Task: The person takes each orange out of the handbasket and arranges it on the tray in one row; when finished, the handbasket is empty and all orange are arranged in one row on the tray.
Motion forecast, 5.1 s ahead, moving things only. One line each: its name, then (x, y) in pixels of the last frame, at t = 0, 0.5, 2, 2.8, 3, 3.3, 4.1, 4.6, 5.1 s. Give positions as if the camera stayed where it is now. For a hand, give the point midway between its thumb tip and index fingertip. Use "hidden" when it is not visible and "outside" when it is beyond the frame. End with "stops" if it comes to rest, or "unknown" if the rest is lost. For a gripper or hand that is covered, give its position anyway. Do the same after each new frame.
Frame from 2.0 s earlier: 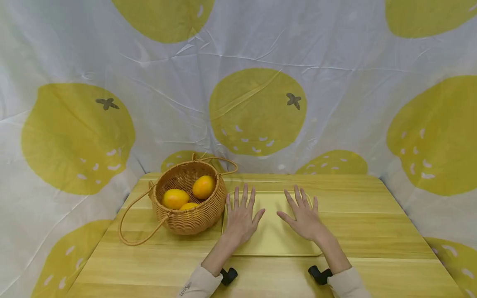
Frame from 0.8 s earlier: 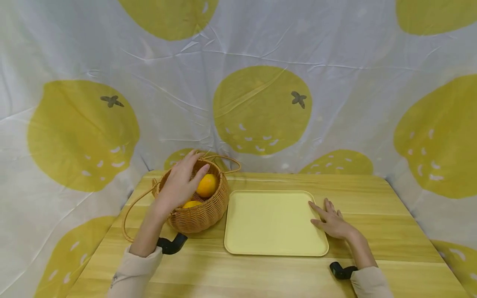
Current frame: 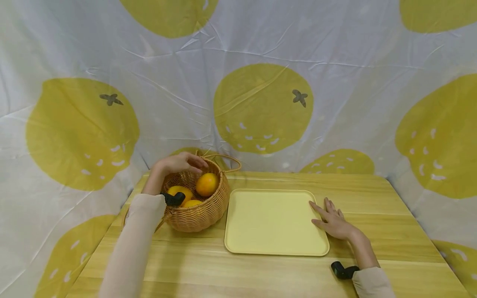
left hand: (199, 171) (204, 179) (201, 180) (199, 181) (200, 181) stops

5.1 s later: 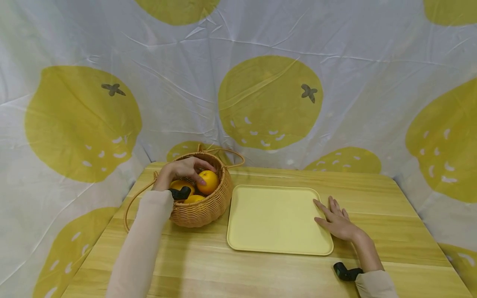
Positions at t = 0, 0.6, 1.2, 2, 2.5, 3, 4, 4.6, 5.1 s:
orange: (207, 182) (206, 181) (213, 187) (210, 187) (209, 187) (208, 187) (209, 163) (255, 181) (256, 188)
left hand: (206, 178) (205, 177) (208, 182) (208, 183) (209, 183) (208, 181) (208, 156) (253, 177) (252, 182)

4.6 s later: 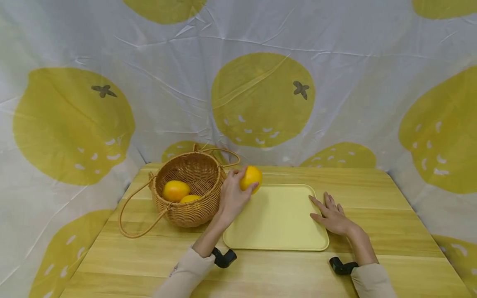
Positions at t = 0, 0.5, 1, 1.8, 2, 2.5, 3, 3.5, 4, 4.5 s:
left hand: (248, 175) (247, 181) (244, 183) (242, 180) (241, 180) (238, 179) (240, 182) (221, 164) (195, 169) (182, 187)

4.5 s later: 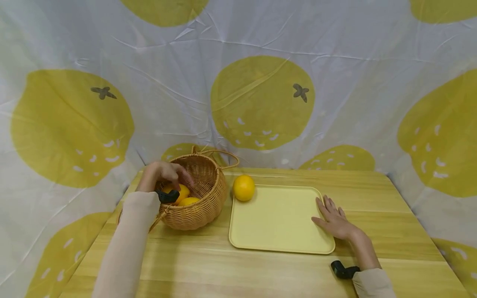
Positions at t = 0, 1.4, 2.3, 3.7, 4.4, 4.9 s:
orange: (177, 194) (190, 188) (193, 187) (215, 164) (263, 184) (270, 191)
left hand: (181, 189) (190, 185) (192, 182) (214, 158) (260, 179) (268, 184)

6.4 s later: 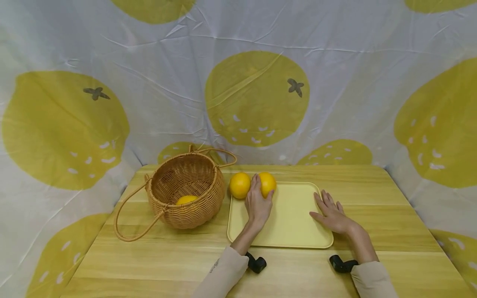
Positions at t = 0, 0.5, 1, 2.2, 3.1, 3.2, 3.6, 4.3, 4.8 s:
left hand: (261, 182) (263, 183) (262, 183) (262, 182) (248, 152) (240, 144) (206, 145) (189, 178) (185, 196)

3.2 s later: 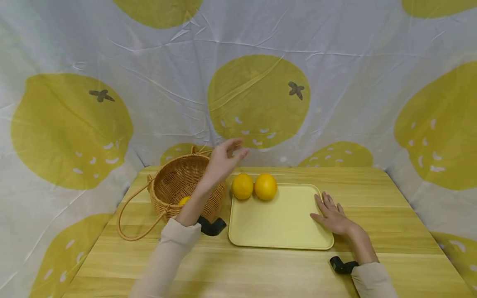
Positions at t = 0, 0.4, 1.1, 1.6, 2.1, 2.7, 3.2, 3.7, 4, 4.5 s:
orange: (185, 201) (185, 201) (185, 201) (185, 201) (190, 201) (191, 200) (189, 199) (196, 187) (194, 182) (195, 183)
left hand: (242, 146) (208, 146) (191, 179) (187, 197) (190, 200) (191, 199) (190, 197) (194, 182) (194, 176) (195, 175)

